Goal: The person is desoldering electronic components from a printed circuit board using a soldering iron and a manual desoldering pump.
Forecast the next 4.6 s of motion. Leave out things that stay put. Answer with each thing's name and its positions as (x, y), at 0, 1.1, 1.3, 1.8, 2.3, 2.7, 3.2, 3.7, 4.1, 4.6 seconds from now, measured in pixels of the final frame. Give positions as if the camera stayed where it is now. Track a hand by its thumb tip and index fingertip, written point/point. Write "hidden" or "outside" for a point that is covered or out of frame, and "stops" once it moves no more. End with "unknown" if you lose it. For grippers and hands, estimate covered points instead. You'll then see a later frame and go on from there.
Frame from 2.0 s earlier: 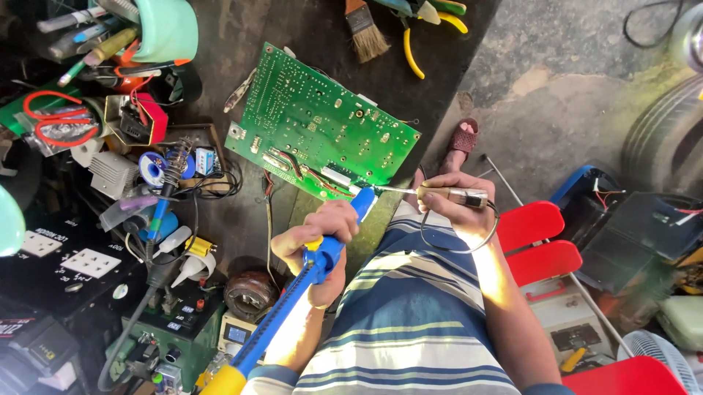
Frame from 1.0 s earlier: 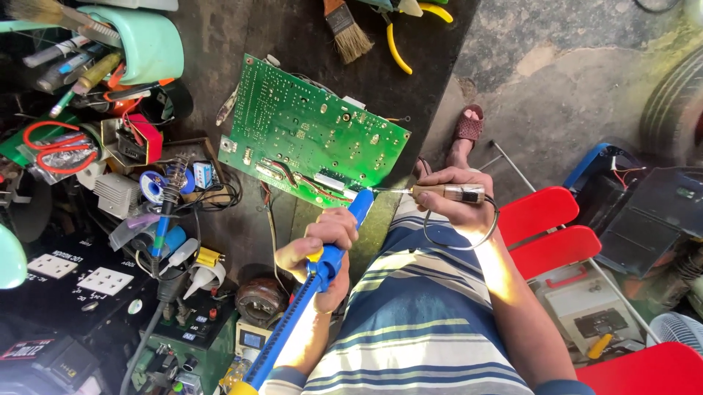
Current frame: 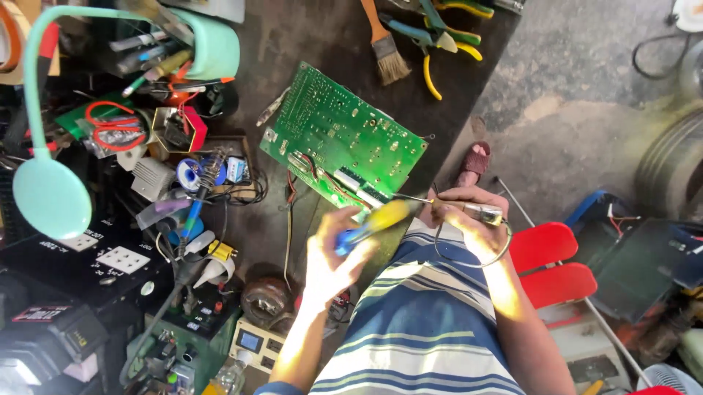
blue and yellow desoldering pump: (357, 234) (410, 289) (414, 294) (413, 298) (323, 279) (307, 289) (326, 279) (347, 231) stops
small yellow-handled soldering iron: (456, 206) (478, 269) (496, 274) (432, 251) (451, 239) (423, 231) (428, 231) (436, 228) (444, 223) (444, 225)
left hand: (369, 247)/(356, 212) (406, 287)/(402, 271) (415, 294)/(412, 275) (422, 292)/(413, 277) (345, 269)/(343, 261) (346, 274)/(335, 274) (357, 266)/(343, 267) (369, 226)/(362, 229) (372, 224)/(365, 230) (368, 225)/(359, 229)
right hand: (440, 209)/(441, 197) (483, 282)/(472, 274) (495, 272)/(466, 273) (436, 262)/(431, 245) (446, 236)/(446, 221) (411, 226)/(412, 220) (416, 226)/(418, 221) (427, 223)/(426, 213) (447, 228)/(442, 212) (443, 224)/(439, 211)

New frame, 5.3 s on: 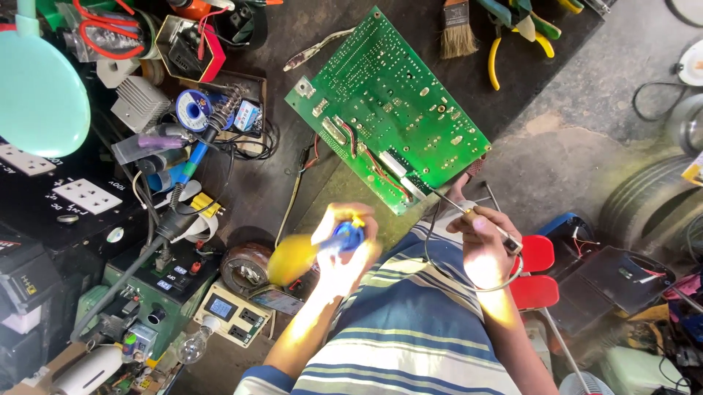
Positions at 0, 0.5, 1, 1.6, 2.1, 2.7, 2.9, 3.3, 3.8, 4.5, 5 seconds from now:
blue and yellow desoldering pump: (337, 240) (395, 246) (371, 242) (368, 245) (369, 242) (300, 207) (320, 207) (322, 207) (326, 206) (334, 211) (342, 209)
small yellow-handled soldering iron: (481, 223) (483, 229) (486, 230) (488, 230) (487, 228) (568, 259) (556, 259) (536, 271) (479, 221) (486, 214) (498, 245)
left hand: (382, 236)/(372, 219) (438, 271)/(427, 222) (410, 279)/(405, 216) (389, 279)/(402, 221) (386, 274)/(395, 224) (321, 215)/(311, 209) (334, 215)/(318, 206) (332, 212)/(316, 212) (336, 213)/(312, 209) (344, 212)/(322, 210) (347, 215)/(322, 208)
right hand: (477, 221)/(477, 211) (470, 225)/(475, 213) (471, 226)/(476, 213) (468, 221)/(472, 210) (472, 223)/(473, 212) (566, 254)/(572, 256) (548, 254)/(555, 252) (527, 272)/(532, 259) (468, 221)/(471, 212) (475, 215)/(481, 205) (483, 247)/(492, 240)

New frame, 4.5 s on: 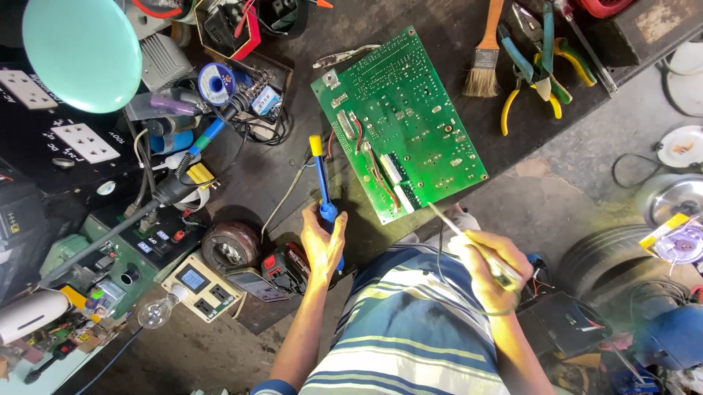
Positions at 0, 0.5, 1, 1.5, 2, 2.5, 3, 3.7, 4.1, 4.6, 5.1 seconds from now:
blue and yellow desoldering pump: (328, 208) (337, 209) (305, 205) stops
small yellow-handled soldering iron: (475, 246) (485, 277) (453, 263) (427, 279) (390, 259) (367, 264) (343, 231) (354, 225) stops
left hand: (342, 213)/(320, 206) (345, 218)/(321, 204) (436, 310)/(428, 273) (424, 307)/(404, 302) (380, 304)/(356, 303) (343, 310)/(326, 313) (336, 263)/(328, 263) (366, 252)/(342, 253) (359, 254)/(345, 254) (365, 253)/(346, 252) (307, 235)/(288, 231)
right hand: (465, 245)/(472, 237) (467, 276)/(477, 271) (451, 259)/(448, 260) (438, 297)/(428, 285) (396, 307)/(407, 272) (375, 303)/(375, 272) (358, 291)/(360, 264) (399, 282)/(400, 264) (400, 285)/(399, 275) (371, 277)/(373, 271) (415, 275)/(412, 273)

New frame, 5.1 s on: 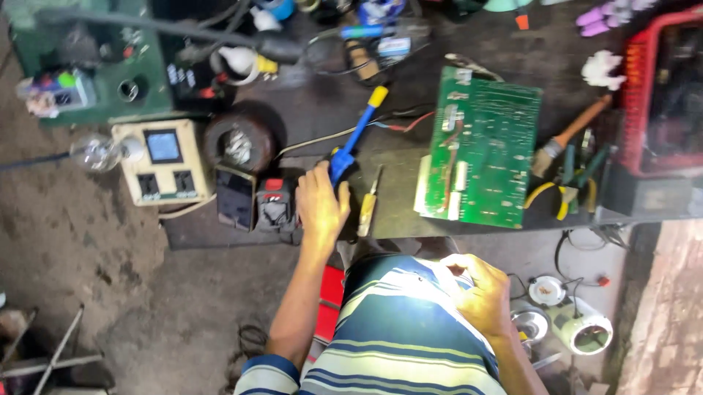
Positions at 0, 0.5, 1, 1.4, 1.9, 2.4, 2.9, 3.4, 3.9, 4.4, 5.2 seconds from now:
blue and yellow desoldering pump: (343, 159) (480, 195) (559, 112) (550, 110) stops
long dark-handled screwdriver: (609, 156) (609, 156) (609, 156) (609, 156) (609, 161) (609, 166) (608, 172) (589, 156) (635, 156) (670, 328) (578, 246)
left hand: (343, 185)/(329, 170) (516, 219)/(488, 210) (579, 135)/(575, 95) (565, 160)/(561, 139) (568, 244)/(559, 242) (450, 225)/(460, 241) (453, 228)/(455, 229) (470, 229)/(462, 197) (475, 225)/(459, 192) (477, 226)/(462, 203) (483, 222)/(462, 192)
right hand: (445, 270)/(445, 268) (560, 269)/(562, 265) (623, 224)/(626, 221) (657, 183)/(662, 165) (605, 132)/(646, 116) (591, 153)/(610, 137) (599, 148)/(631, 140) (604, 159)/(626, 131) (629, 143)/(657, 128) outside (672, 258)/(609, 251)

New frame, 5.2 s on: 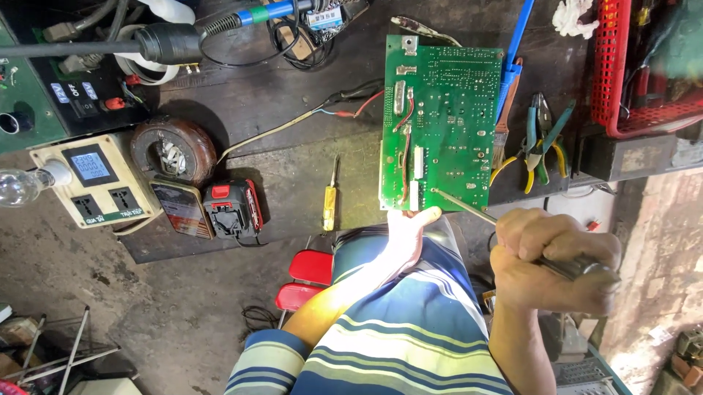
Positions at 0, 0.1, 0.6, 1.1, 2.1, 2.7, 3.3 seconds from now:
long dark-handled screwdriver: (527, 244) (527, 242) (523, 241) (502, 223) (503, 222) (522, 237) (532, 204)
left hand: (440, 210)/(419, 177) (440, 210)/(417, 174) (440, 210)/(417, 183) (441, 208)/(414, 171) (442, 208)/(401, 163) (443, 209)/(411, 169) (441, 209)/(411, 172)
right hand: (613, 275)/(553, 258) (611, 269)/(550, 256) (607, 275)/(550, 259) (526, 215)/(512, 209) (520, 238)/(509, 250) (542, 240)/(539, 264) (555, 220)/(552, 232)

